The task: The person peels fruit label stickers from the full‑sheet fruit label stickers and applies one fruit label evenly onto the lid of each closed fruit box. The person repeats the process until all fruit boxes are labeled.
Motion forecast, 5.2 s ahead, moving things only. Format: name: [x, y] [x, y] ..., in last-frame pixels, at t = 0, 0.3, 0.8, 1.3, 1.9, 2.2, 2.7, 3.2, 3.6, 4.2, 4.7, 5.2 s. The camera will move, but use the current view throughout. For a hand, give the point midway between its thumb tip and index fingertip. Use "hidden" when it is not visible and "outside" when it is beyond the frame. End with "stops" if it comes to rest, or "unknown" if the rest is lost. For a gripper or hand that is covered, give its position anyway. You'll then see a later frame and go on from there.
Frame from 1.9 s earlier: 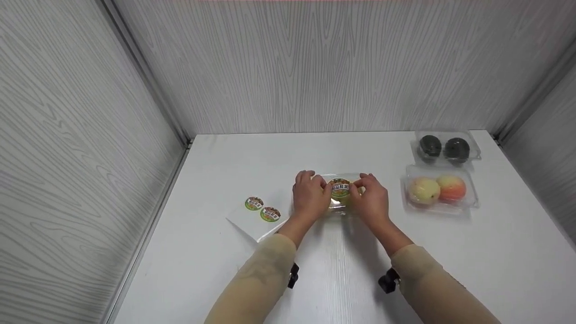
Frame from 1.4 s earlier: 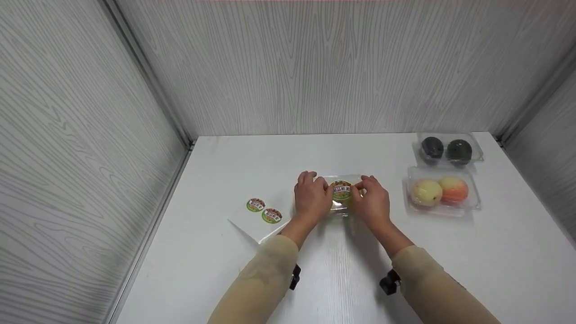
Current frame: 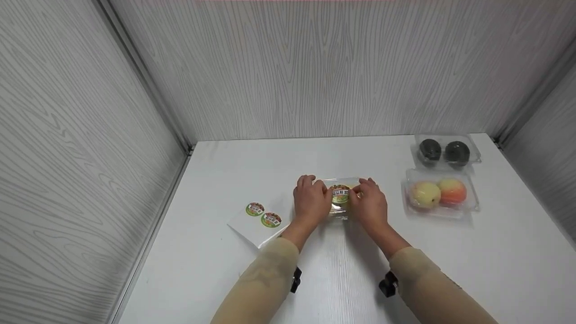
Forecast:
right hand: [348, 188] [348, 188] [347, 188] [348, 190] [348, 190] [347, 190] [349, 188] [349, 177] [347, 176] [346, 181] [345, 185] [345, 186]

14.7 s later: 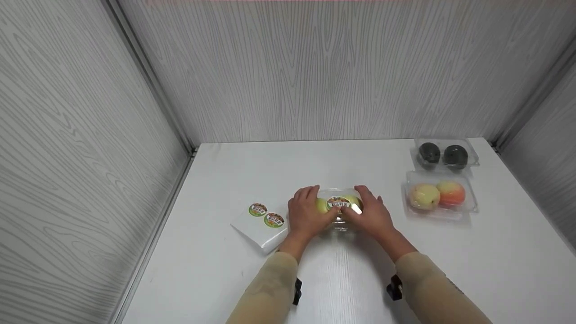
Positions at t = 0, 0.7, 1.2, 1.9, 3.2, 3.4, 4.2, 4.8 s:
left hand: [324, 192] [322, 192] [320, 191] [319, 189] [322, 207] [321, 209] [320, 214] [318, 214]
right hand: [345, 193] [346, 193] [348, 193] [349, 190] [355, 209] [355, 211] stops

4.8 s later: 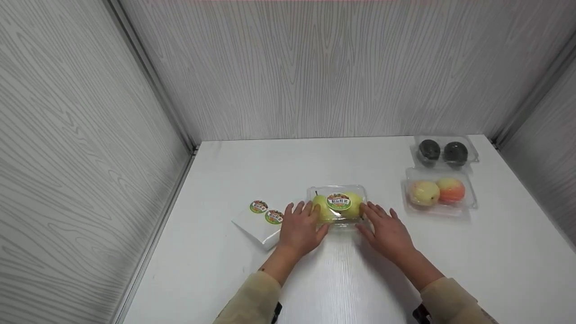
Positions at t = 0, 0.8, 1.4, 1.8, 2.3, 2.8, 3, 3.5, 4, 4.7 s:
clear plastic box of yellow-green pears: [338, 207] [337, 205] [335, 202] [332, 198] [326, 191] [321, 186] [318, 184] [311, 179] [301, 173] [287, 168]
round green and red fruit label sticker: [338, 202] [338, 200] [336, 197] [333, 192] [326, 186] [321, 181] [318, 178] [311, 173] [301, 168] [286, 162]
left hand: [318, 211] [318, 209] [316, 205] [313, 201] [307, 195] [301, 189] [299, 187] [292, 182] [282, 177] [269, 170]
right hand: [356, 211] [356, 210] [352, 206] [349, 202] [342, 195] [336, 189] [333, 187] [325, 181] [314, 176] [299, 169]

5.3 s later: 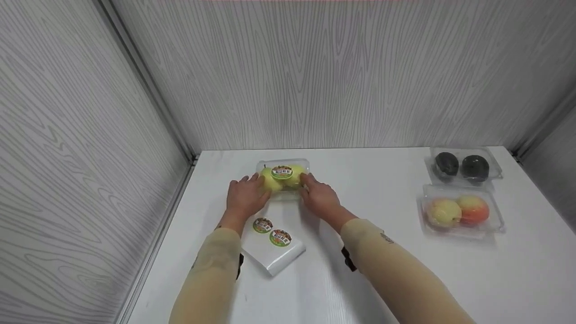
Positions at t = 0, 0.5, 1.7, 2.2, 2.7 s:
clear plastic box of yellow-green pears: [283, 177] [277, 176] [272, 173] stops
round green and red fruit label sticker: [282, 172] [276, 169] [270, 167] stops
left hand: [263, 180] [257, 178] [251, 175] stops
right hand: [297, 177] [293, 175] [286, 173] stops

